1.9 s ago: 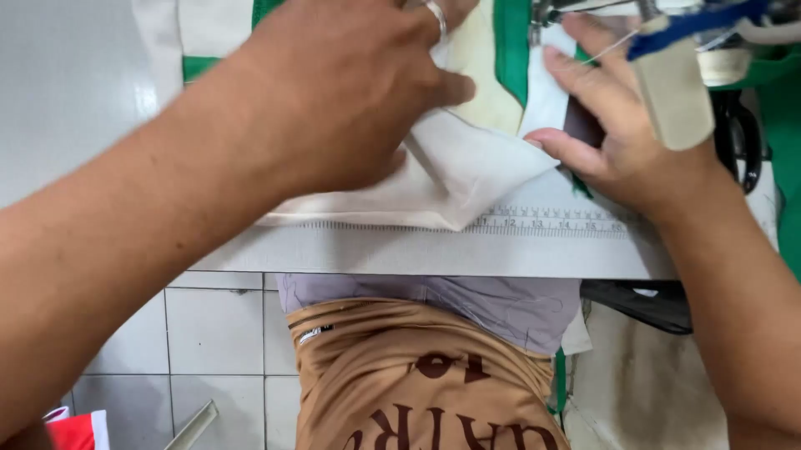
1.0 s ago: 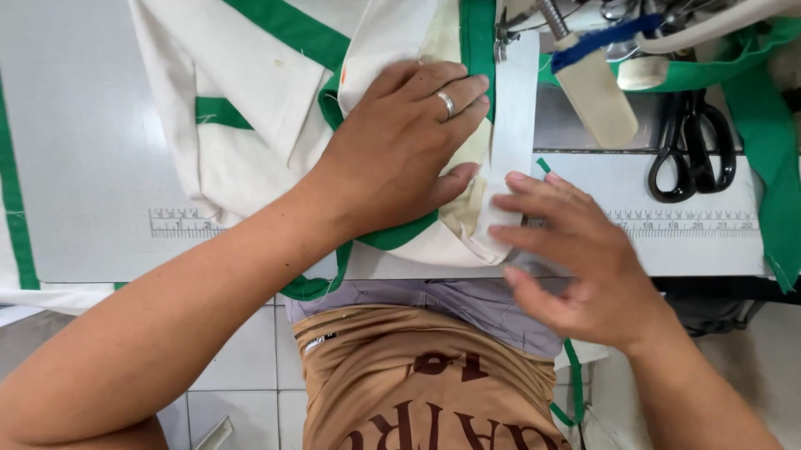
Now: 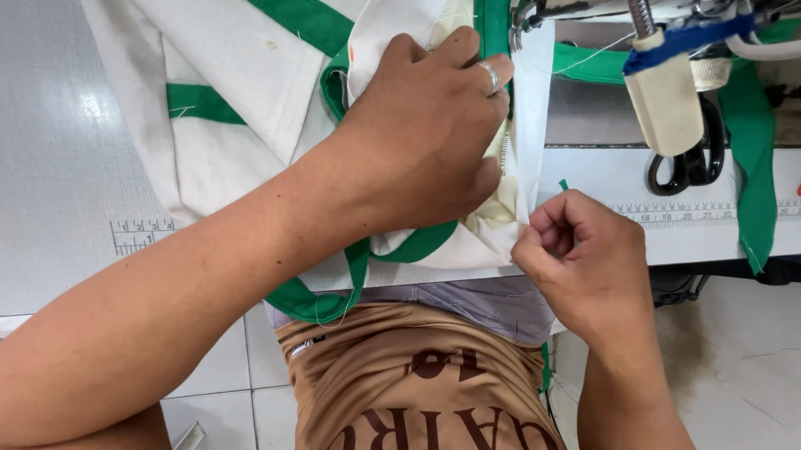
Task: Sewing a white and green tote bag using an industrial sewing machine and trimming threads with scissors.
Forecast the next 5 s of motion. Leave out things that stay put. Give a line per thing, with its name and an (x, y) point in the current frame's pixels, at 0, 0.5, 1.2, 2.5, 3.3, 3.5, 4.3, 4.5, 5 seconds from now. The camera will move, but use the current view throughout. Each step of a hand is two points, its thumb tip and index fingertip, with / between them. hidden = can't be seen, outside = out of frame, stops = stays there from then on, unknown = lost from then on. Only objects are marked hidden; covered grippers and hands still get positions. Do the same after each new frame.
white and green tote bag: (307, 106) (309, 107) (310, 112) (319, 99) (320, 88) (324, 69) (286, 125) (299, 166) (296, 181)
left hand: (490, 156)/(470, 131) (484, 108)/(481, 120) (494, 129)/(489, 115) (504, 121)/(505, 121) (507, 116)/(518, 91) (501, 186)/(515, 107) (488, 260)/(478, 216) (469, 280)/(475, 171) (492, 294)/(456, 299)
right hand: (530, 239)/(534, 245) (528, 140)/(538, 161) (504, 138)/(533, 144) (529, 146)/(517, 136) (536, 123)/(529, 128) (536, 123)/(529, 117) (498, 307)/(489, 299) (523, 309)/(510, 304) (537, 310)/(520, 316)

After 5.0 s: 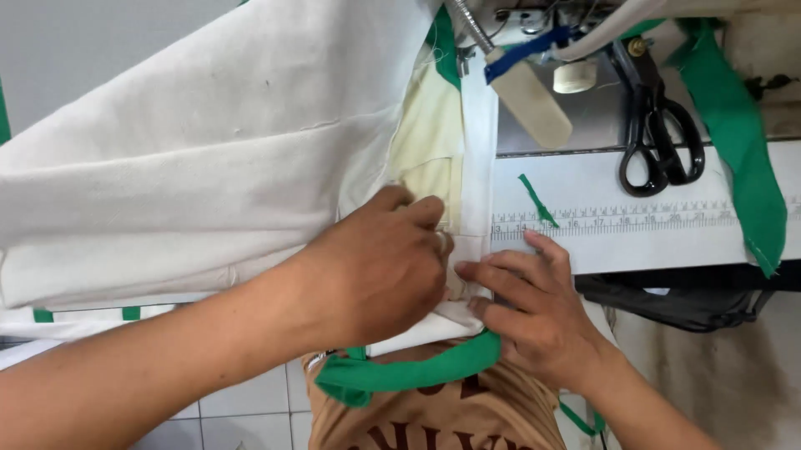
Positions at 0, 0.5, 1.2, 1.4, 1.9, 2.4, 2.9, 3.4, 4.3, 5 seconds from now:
white and green tote bag: (269, 181) (277, 171) (292, 149) (288, 149) (285, 150) (281, 148) (289, 149) (292, 150) (283, 173) (274, 154)
left hand: (445, 279)/(416, 285) (478, 196)/(451, 226) (460, 174)/(455, 185) (460, 170)/(454, 185) (461, 165)/(458, 188) (447, 141)/(445, 169) (473, 147)/(459, 162) (473, 142)/(466, 164) (468, 201)/(466, 167) (450, 230)/(470, 179)
right hand: (497, 298)/(480, 303) (499, 311)/(467, 299) (477, 250)/(488, 253) (485, 258)/(492, 264) (498, 266)/(500, 266) (503, 269)/(504, 267) (485, 206)/(509, 219) (500, 206)/(510, 219) (485, 223)/(478, 220) (479, 173)/(475, 134)

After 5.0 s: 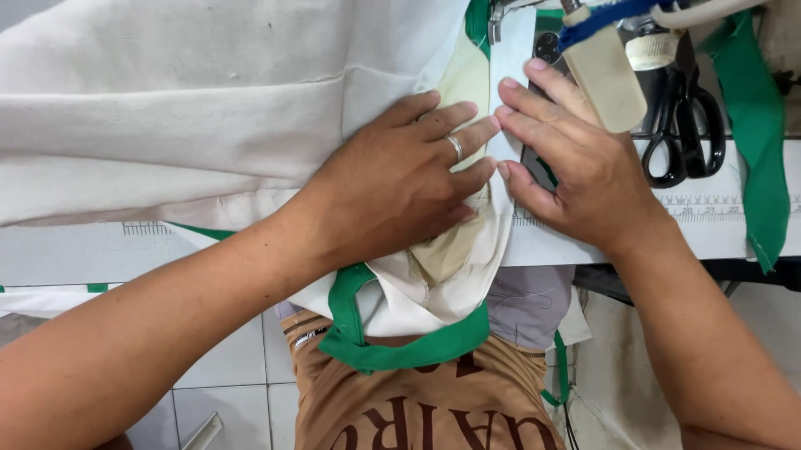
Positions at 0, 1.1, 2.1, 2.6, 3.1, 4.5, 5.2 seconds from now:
white and green tote bag: (275, 125) (279, 98) (290, 82) (318, 89) (285, 220) (308, 202) (319, 206)
left hand: (465, 218)/(493, 165) (470, 180)/(485, 93) (471, 139)/(481, 63) (418, 97)/(407, 70) (429, 330)/(444, 285) (477, 252)/(429, 244) (471, 288)/(463, 281)
right hand: (502, 158)/(502, 115) (503, 123)/(505, 82) (506, 87)/(507, 33) (526, 113)/(496, 69) (434, 329)/(422, 316) (566, 282)/(561, 244) (521, 240)/(530, 228)

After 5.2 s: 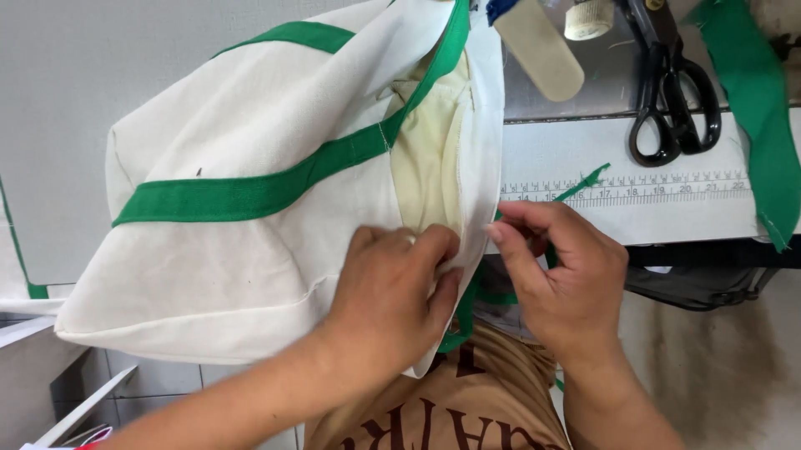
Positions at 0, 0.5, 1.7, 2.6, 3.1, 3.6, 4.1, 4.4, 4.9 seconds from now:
white and green tote bag: (300, 200) (289, 199) (302, 217) (298, 199) (294, 197) (297, 195) (300, 196) (296, 197) (292, 198)
left hand: (453, 274)/(443, 267) (473, 293)/(466, 312) (453, 107)/(435, 145) (445, 189)/(432, 128) (442, 187)/(438, 120) (467, 191)/(451, 139) (467, 198)/(449, 141) (470, 193)/(442, 141) (459, 187)/(430, 156)
right hand: (497, 224)/(507, 212) (449, 233)/(484, 203) (503, 231)/(524, 174) (470, 258)/(459, 199) (471, 256)/(462, 198) (472, 237)/(468, 208) (484, 126)/(490, 124) (465, 95)/(490, 118) (479, 99)/(482, 97)

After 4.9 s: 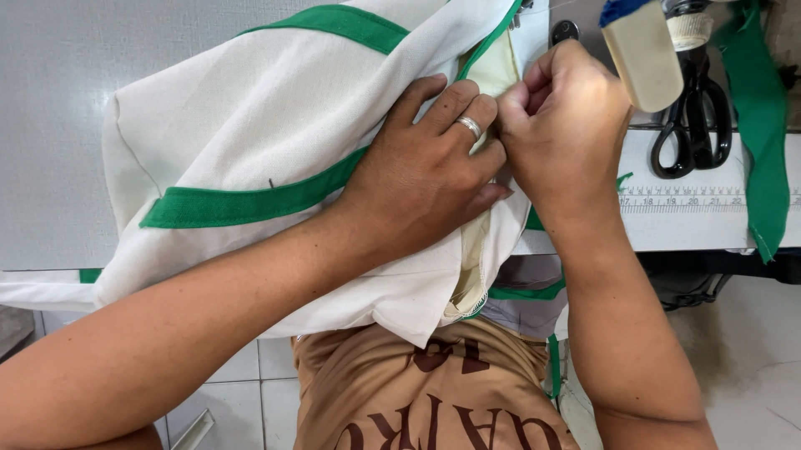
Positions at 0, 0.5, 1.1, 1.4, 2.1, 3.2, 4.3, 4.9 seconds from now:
white and green tote bag: (325, 181) (324, 174) (324, 177) (326, 178) (325, 165) (312, 138) (323, 135) (327, 136)
left hand: (506, 181)/(485, 147) (504, 183)/(516, 129) (520, 181)/(517, 135) (523, 180)/(514, 146) (509, 176)/(518, 119) (504, 143)/(511, 77) (517, 119)/(516, 44) (515, 112)/(508, 62)
right hand: (530, 92)/(534, 90) (511, 160)/(513, 111) (507, 177)/(521, 125) (509, 178)/(522, 128) (508, 169)/(521, 117) (518, 133)/(528, 67) (525, 113)/(536, 42) (533, 105)/(540, 27)

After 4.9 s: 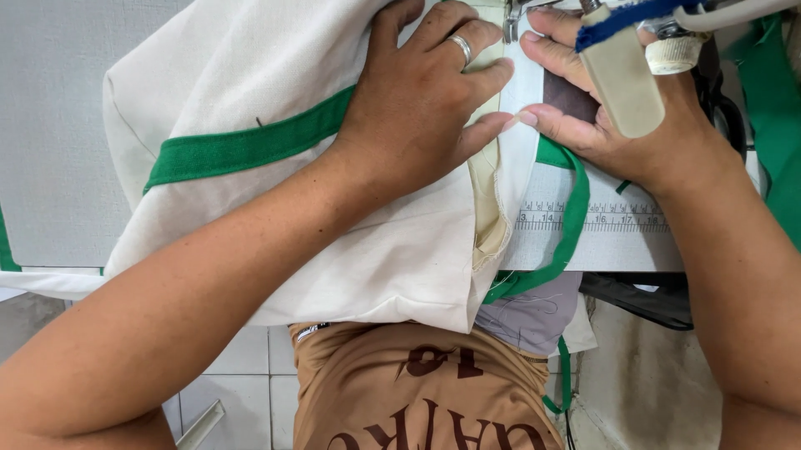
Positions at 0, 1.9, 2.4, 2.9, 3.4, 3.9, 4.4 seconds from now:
white and green tote bag: (319, 144) (306, 142) (205, 92) (134, 185) (132, 184) (134, 178) (135, 186)
black tailor scissors: (713, 103) (713, 103) (713, 103) (677, 137) (686, 189) (430, 170) (458, 227)
left hand: (508, 122)/(500, 73) (501, 100)/(487, 59) (397, 38)/outside (333, 116)/(312, 43) (305, 39)/(297, 57) (314, 27)/(307, 38) (360, 79)/(343, 77)

